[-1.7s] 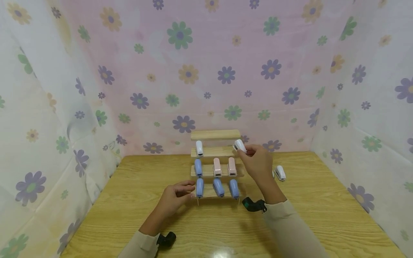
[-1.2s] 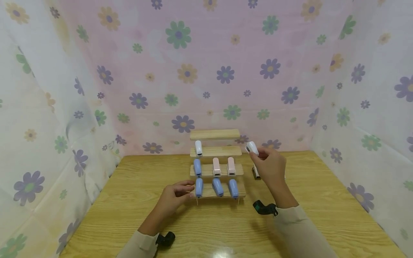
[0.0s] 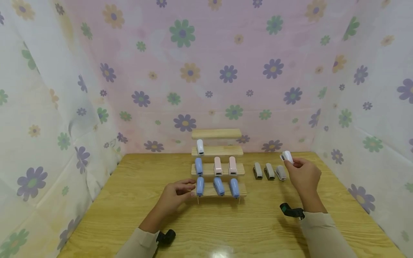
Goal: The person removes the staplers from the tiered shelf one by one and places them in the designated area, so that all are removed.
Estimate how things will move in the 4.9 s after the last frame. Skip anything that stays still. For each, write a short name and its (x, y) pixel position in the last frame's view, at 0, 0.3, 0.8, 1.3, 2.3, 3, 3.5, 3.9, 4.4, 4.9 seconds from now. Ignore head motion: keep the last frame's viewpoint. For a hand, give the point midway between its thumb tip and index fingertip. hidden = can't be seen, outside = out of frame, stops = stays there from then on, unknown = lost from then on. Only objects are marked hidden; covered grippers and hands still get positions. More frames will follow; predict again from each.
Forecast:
white mini stapler: (286, 157) (292, 161) (292, 167) (291, 170) stops
right hand: (293, 160) (298, 163) (297, 171) (296, 174) (297, 177) (297, 174) (293, 166) (284, 156) (264, 148) (246, 143)

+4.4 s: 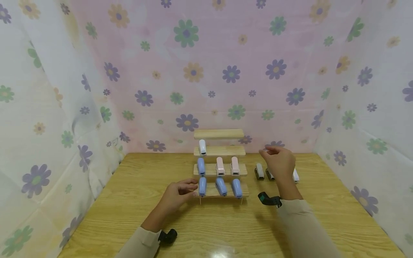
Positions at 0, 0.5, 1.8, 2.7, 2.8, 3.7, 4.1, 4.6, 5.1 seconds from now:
white mini stapler: (203, 147) (203, 147) (203, 147) (202, 145) (202, 146) (211, 144) (224, 143) (243, 145) (265, 151)
right hand: (266, 148) (249, 143) (209, 146) (204, 149) (204, 149) (213, 147) (228, 145) (249, 148) (271, 153)

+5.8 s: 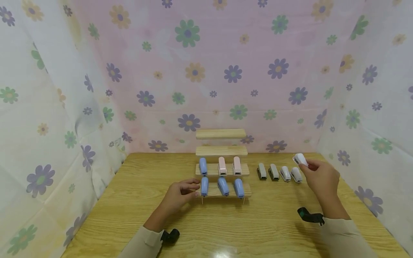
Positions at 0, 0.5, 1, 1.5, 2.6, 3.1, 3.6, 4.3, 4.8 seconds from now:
white mini stapler: (300, 160) (313, 168) (310, 173) (308, 175) stops
right hand: (307, 162) (319, 170) (316, 177) (315, 179) (312, 169) (297, 161) (273, 155) (252, 159) (244, 163)

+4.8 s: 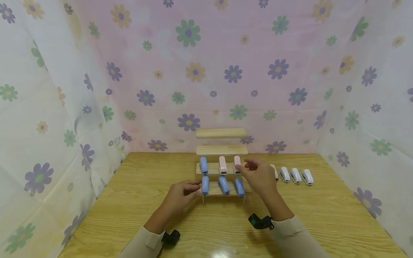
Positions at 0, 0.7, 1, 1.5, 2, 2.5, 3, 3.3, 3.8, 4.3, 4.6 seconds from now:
pink mini stapler: (237, 163) (237, 163) (237, 164) (238, 165) (239, 163) (249, 164) (259, 165) (263, 171) (260, 178) (258, 183) (257, 184)
right hand: (244, 163) (240, 166) (240, 168) (243, 169) (243, 169) (253, 168) (264, 171) (268, 176) (264, 183) (262, 188) (262, 190)

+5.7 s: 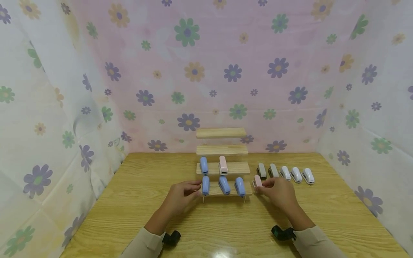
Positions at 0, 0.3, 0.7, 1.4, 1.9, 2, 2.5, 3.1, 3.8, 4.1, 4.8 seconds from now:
right hand: (263, 189) (263, 187) (265, 177) (250, 160) (239, 159) (237, 160) (230, 163) (227, 167) (226, 169) (226, 170) (232, 168)

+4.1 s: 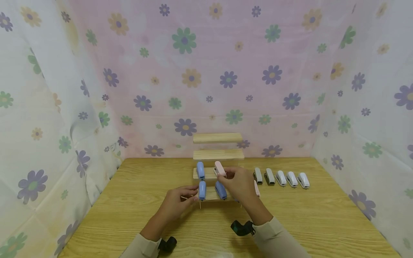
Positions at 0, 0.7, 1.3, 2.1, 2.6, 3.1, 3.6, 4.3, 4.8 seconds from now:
pink mini stapler: (219, 169) (224, 168) (238, 169) (256, 171) (262, 177) (266, 185) stops
right hand: (223, 174) (228, 172) (243, 174) (261, 177) (269, 183) (272, 190) (270, 194) stops

